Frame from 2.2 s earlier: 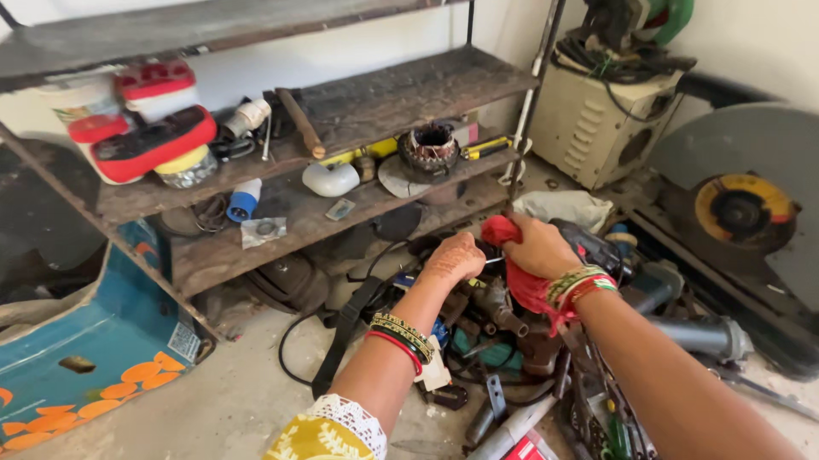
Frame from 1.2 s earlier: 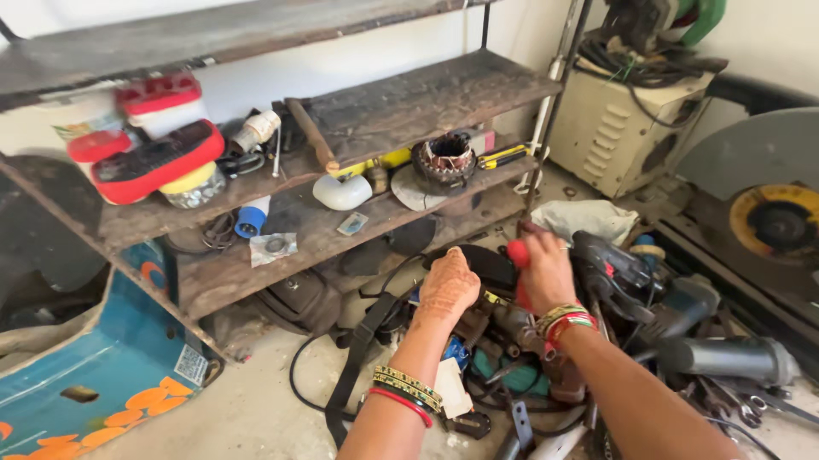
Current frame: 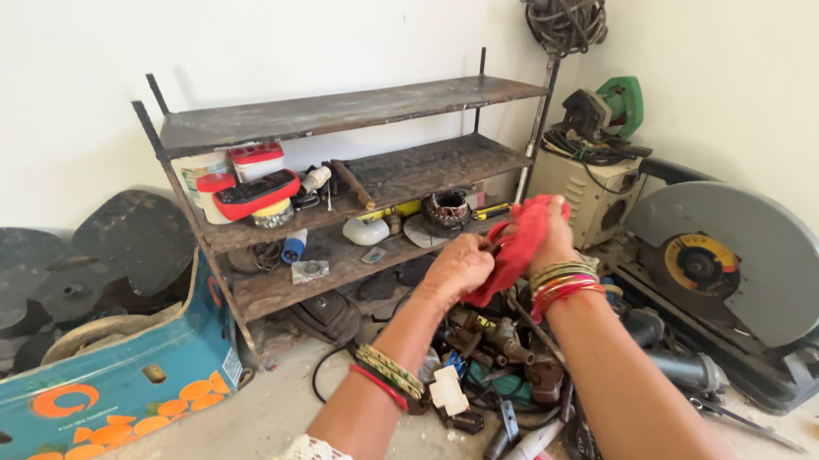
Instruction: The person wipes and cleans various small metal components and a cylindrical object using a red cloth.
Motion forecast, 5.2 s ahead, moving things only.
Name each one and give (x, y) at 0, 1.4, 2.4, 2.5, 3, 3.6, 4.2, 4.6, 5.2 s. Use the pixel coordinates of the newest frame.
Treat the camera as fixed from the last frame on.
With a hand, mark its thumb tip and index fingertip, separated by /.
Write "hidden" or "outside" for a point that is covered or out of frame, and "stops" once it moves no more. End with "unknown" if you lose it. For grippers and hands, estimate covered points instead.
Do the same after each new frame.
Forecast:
red cloth: (514, 249) (554, 234) (491, 256) (515, 257) (483, 263) (479, 257) (483, 242) (482, 281) (486, 281)
thin silver metal rod: (491, 245) (530, 245) (522, 222) (512, 237) (508, 203) (509, 209) (516, 215) (487, 200) (408, 201)
left hand: (485, 255)/(497, 250) (509, 257)/(516, 262) (470, 254)/(473, 247) (459, 256)/(469, 251) (464, 247)/(467, 231) (471, 253)/(463, 244) (469, 239)/(462, 229) (463, 227)/(463, 222) (418, 202)/(419, 201)
right hand: (559, 189)/(523, 199) (603, 195)/(581, 193) (517, 221)/(507, 220) (556, 212)/(533, 214) (493, 204)/(483, 211) (493, 210)/(482, 214) (510, 211)/(499, 210) (484, 225)/(474, 234) (461, 246)/(464, 248)

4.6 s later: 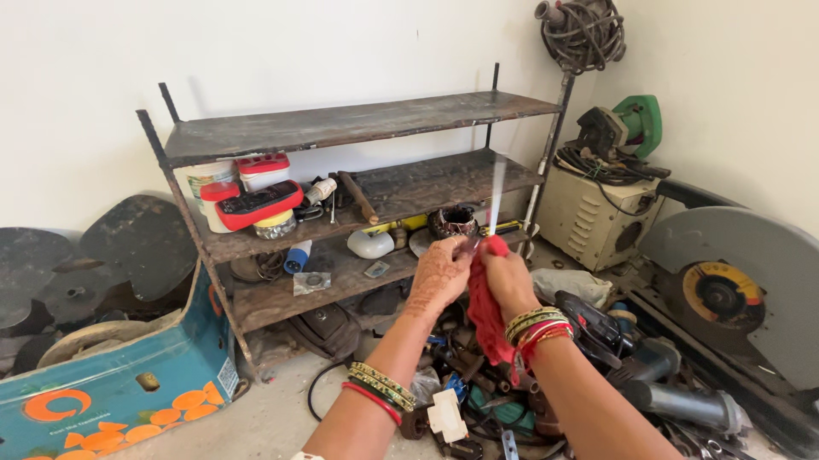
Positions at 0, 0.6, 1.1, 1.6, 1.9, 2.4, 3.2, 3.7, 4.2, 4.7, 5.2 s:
red cloth: (485, 304) (488, 305) (475, 303) (479, 299) (485, 300) (470, 302) (494, 270) (537, 270) (493, 346) (481, 347) (425, 298)
thin silver metal rod: (494, 220) (409, 217) (406, 241) (393, 227) (401, 231) (396, 224) (447, 205) (501, 279) (443, 273) (388, 227) (371, 213)
left hand: (467, 247)/(467, 242) (421, 219)/(422, 218) (412, 231)/(413, 234) (395, 223)/(393, 218) (402, 222)/(394, 222) (426, 232)/(422, 226) (440, 246)/(449, 242) (469, 291)/(471, 294) (384, 228)/(396, 231) (414, 252)/(423, 256) (400, 237)/(398, 227)
right hand: (490, 246)/(479, 254) (463, 268)/(466, 269) (479, 249)/(481, 267) (522, 240)/(485, 246) (485, 248)/(478, 251) (465, 250)/(458, 255) (524, 211)/(491, 230) (589, 226)/(573, 228) (499, 281)/(492, 302) (440, 320)/(448, 310) (401, 262)/(402, 269)

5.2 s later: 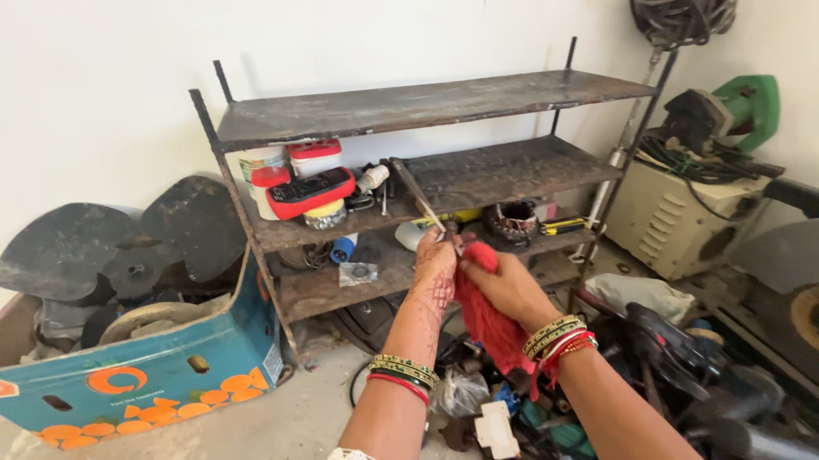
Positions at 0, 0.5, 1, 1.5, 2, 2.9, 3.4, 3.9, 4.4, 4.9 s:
red cloth: (486, 313) (421, 250) (462, 240) (457, 244) (612, 339) (668, 377) (652, 400) (654, 400) (585, 385) (575, 383)
thin silver metal rod: (425, 207) (399, 187) stops
dark threaded metal shaft: hidden hidden hidden hidden hidden hidden (593, 339) (586, 332) (512, 318) (506, 335)
left hand: (456, 237)/(455, 226) (404, 201)/(413, 199) (392, 212)/(403, 208) (443, 221)/(455, 222) (581, 304)/(579, 307) (586, 325)/(591, 319) (576, 327)/(587, 323) (564, 321)/(578, 318) (501, 309)/(509, 302) (495, 317)/(507, 312)
right hand: (461, 270)/(460, 277) (410, 208)/(420, 212) (413, 202)/(416, 204) (444, 219)/(468, 211) (598, 298)/(600, 283) (614, 337)/(614, 318) (567, 381)/(602, 344) (574, 380)/(598, 359) (523, 339)/(547, 327) (520, 383)/(510, 354)

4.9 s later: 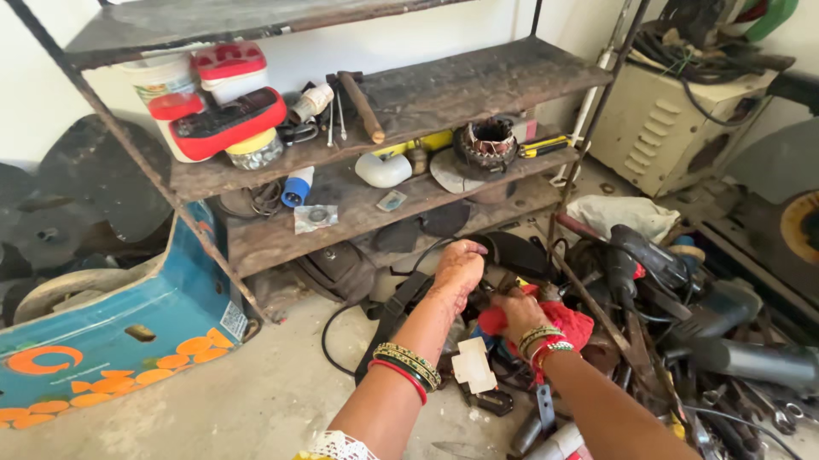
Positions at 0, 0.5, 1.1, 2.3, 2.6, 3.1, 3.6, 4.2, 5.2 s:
red cloth: (561, 325) (537, 273) (572, 269) (574, 294) (577, 232) (585, 256) (566, 254) (582, 282) (564, 231)
dark threaded metal shaft: (484, 281) (517, 236) (499, 226) (506, 225) (527, 196) (547, 195) (490, 170) (541, 199) (527, 213)
left hand: (471, 262)/(484, 254) (516, 237)/(487, 222) (518, 241)/(513, 217) (514, 249)/(510, 219) (526, 212)/(533, 177) (541, 218)/(544, 179) (484, 189)/(479, 164) (533, 220)/(524, 204) (520, 218)/(513, 215)
right hand: (501, 328)/(489, 298) (523, 252)/(517, 207) (576, 234)/(574, 212) (547, 216)/(545, 190) (662, 122)/(589, 129) (606, 135)/(573, 148) (588, 147)/(552, 166) (565, 192)/(559, 179) (537, 178)/(556, 183)

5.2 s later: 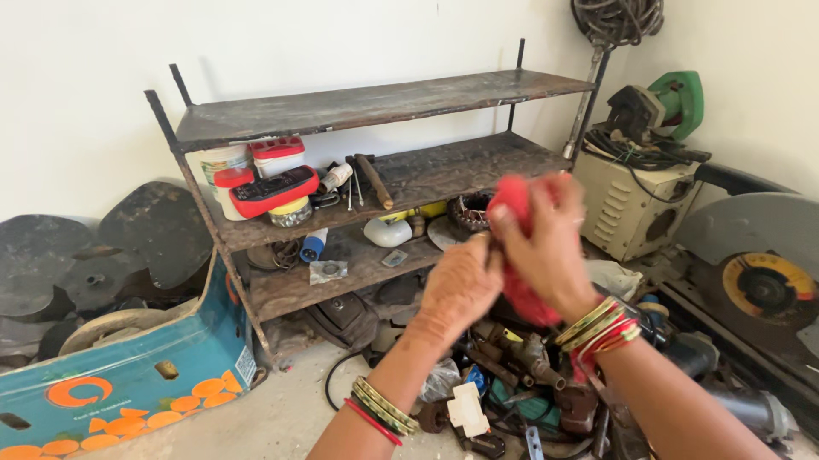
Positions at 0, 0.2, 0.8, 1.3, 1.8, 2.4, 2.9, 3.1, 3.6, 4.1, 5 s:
red cloth: (517, 256) (529, 305) (536, 257) (529, 287) (503, 267) (531, 245) (507, 257) (455, 268) (479, 277) (489, 303) (474, 296)
dark threaded metal shaft: (493, 245) (508, 251) (498, 263) (510, 265) (497, 258) (483, 251) (459, 266) (459, 264) (460, 257) (460, 250) (446, 245)
left hand: (489, 248)/(485, 248) (500, 280)/(493, 273) (496, 282)/(495, 271) (503, 275)/(501, 267) (486, 239)/(491, 230) (486, 240)/(499, 261) (446, 226)/(473, 223) (440, 221)/(478, 217) (447, 221)/(455, 202) (445, 219)/(465, 218) (416, 215)/(436, 211)
right hand: (496, 221)/(511, 226) (503, 220)/(498, 227) (493, 243)/(507, 228) (554, 205)/(542, 215) (526, 205)/(528, 202) (565, 201)/(549, 195) (524, 213)/(506, 209) (458, 257)/(457, 226) (515, 227)/(502, 218) (487, 244)/(459, 240) (476, 253)/(476, 235)

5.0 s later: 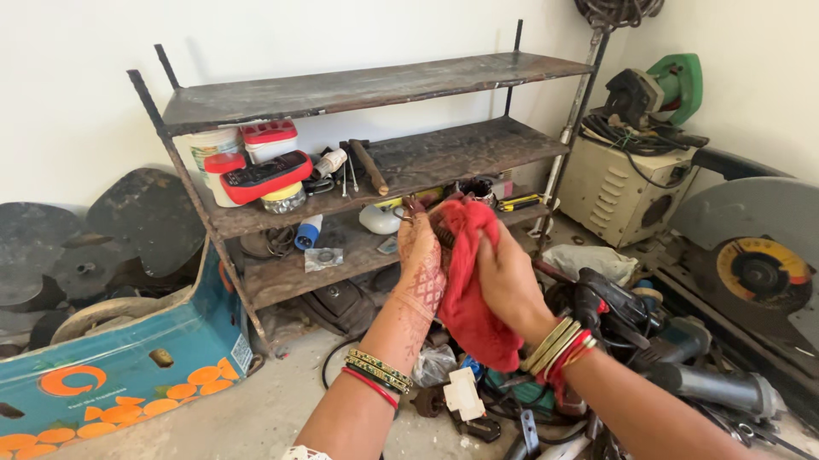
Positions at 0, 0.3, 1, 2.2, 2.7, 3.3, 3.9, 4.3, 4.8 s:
red cloth: (470, 284) (443, 279) (489, 262) (505, 313) (476, 286) (510, 274) (474, 287) (411, 281) (395, 213)
dark threaded metal shaft: (442, 233) (440, 228) (438, 220) (448, 254) (444, 236) (438, 231) (401, 230) (375, 208) (350, 160)
left hand: (411, 202)/(431, 198) (396, 207)/(415, 205) (415, 204)/(430, 208) (439, 246)/(440, 234) (434, 234)/(441, 224) (420, 220)/(416, 214) (389, 208)/(393, 212) (365, 197)/(371, 192) (353, 179)/(358, 166)
right hand: (472, 240)/(472, 222) (448, 260)/(447, 230) (503, 218)/(502, 203) (478, 258)/(471, 241) (494, 229)/(488, 216) (508, 222)/(510, 199) (466, 226)/(466, 210) (380, 223)/(377, 240) (360, 170)/(377, 171)

